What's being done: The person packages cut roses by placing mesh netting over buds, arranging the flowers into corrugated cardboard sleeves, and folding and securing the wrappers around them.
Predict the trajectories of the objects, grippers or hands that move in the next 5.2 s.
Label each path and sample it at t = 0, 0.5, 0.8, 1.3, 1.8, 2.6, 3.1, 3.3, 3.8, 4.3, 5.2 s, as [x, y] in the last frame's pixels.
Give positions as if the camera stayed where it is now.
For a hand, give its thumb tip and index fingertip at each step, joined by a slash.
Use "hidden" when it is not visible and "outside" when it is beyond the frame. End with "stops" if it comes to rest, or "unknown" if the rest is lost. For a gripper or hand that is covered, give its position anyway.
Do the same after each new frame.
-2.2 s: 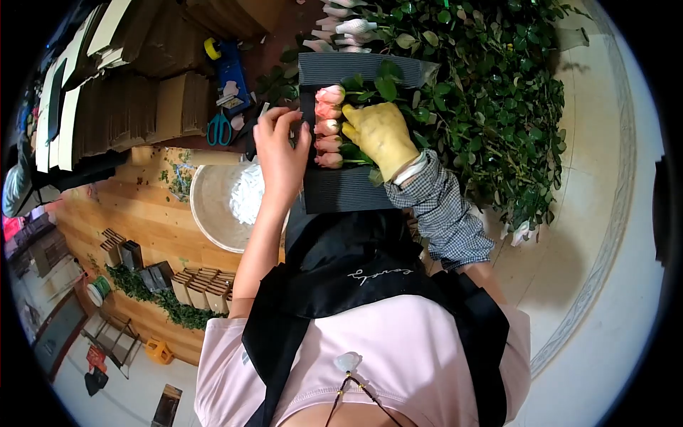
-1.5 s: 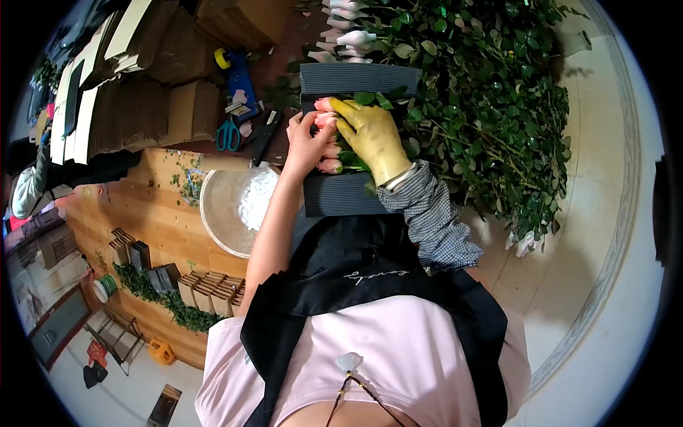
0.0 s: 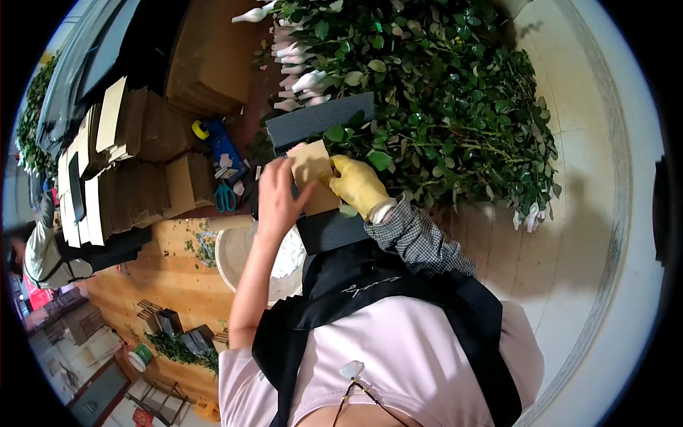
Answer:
dark gray corrugated wrapper: [333, 176] [337, 168] [346, 160] [325, 152] [334, 164] [333, 168] [320, 170] [319, 168] [324, 164] [319, 173] [311, 176]
black stapler: [255, 187] [255, 187] [255, 187] [255, 187] [255, 187] [255, 187] [251, 191] [258, 185] [281, 196] [285, 224] [267, 199]
small brown cardboard sheet: [314, 176] [352, 175] [354, 177] [322, 168] [322, 149] hidden hidden hidden hidden hidden hidden
left hand: [309, 183]/[290, 155] [331, 200]/[317, 157] [329, 196]/[316, 157] [312, 185]/[310, 158] [316, 207]/[320, 170] [313, 197]/[296, 175] [257, 203]/[238, 193] [260, 205]/[240, 183] [280, 226]/[259, 189] [297, 238]/[284, 225] [273, 215]/[278, 209]
right hand: [325, 176]/[334, 170] [357, 253]/[332, 226] [382, 221]/[366, 197] [334, 196]/[338, 185] [310, 117]/[304, 76] [364, 157]/[356, 132] [321, 187]/[305, 175] [319, 187]/[310, 177] [320, 184]/[310, 176] [319, 184]/[306, 175] [316, 182]/[297, 173]

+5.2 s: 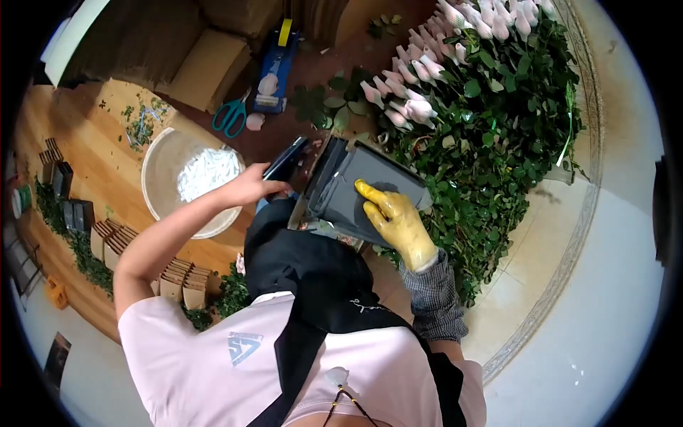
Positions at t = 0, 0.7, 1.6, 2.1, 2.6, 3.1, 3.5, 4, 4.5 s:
dark gray corrugated wrapper: [365, 194] [385, 200] [371, 194] stops
black stapler: [285, 162] [315, 153] [420, 248] [420, 237] [444, 265] [457, 261] [281, 202] [272, 142] hidden
left hand: [285, 189]/[288, 181] [312, 168]/[309, 166] [381, 224]/[393, 209] [384, 220]/[391, 209] [402, 235]/[427, 213] [432, 263]/[436, 245] [287, 216]/[264, 185] [263, 168]/[255, 142] [232, 166]/[235, 151]
right hand: [367, 205]/[360, 184] [383, 216]/[385, 191] [416, 268]/[425, 264] [408, 262]/[405, 248] [430, 277]/[436, 259] [437, 277]/[432, 259] [362, 269]/[352, 234] [285, 56]/[275, 61] [275, 127]/[260, 141]

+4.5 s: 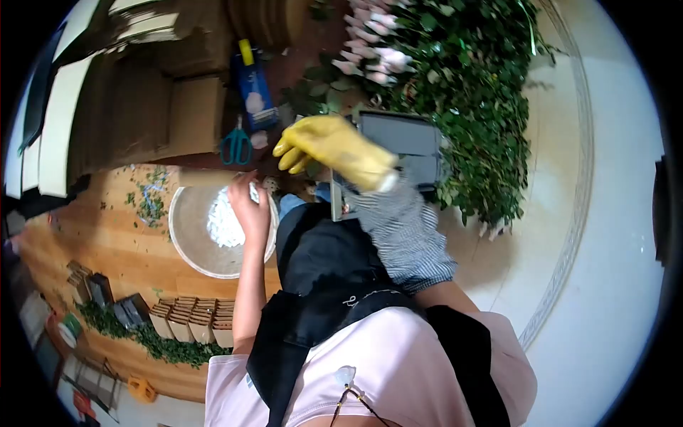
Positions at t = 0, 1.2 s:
left hand: [259, 187]/[255, 173] [250, 133]/[264, 130]
right hand: [288, 130]/[280, 149] [283, 212]/[280, 218]

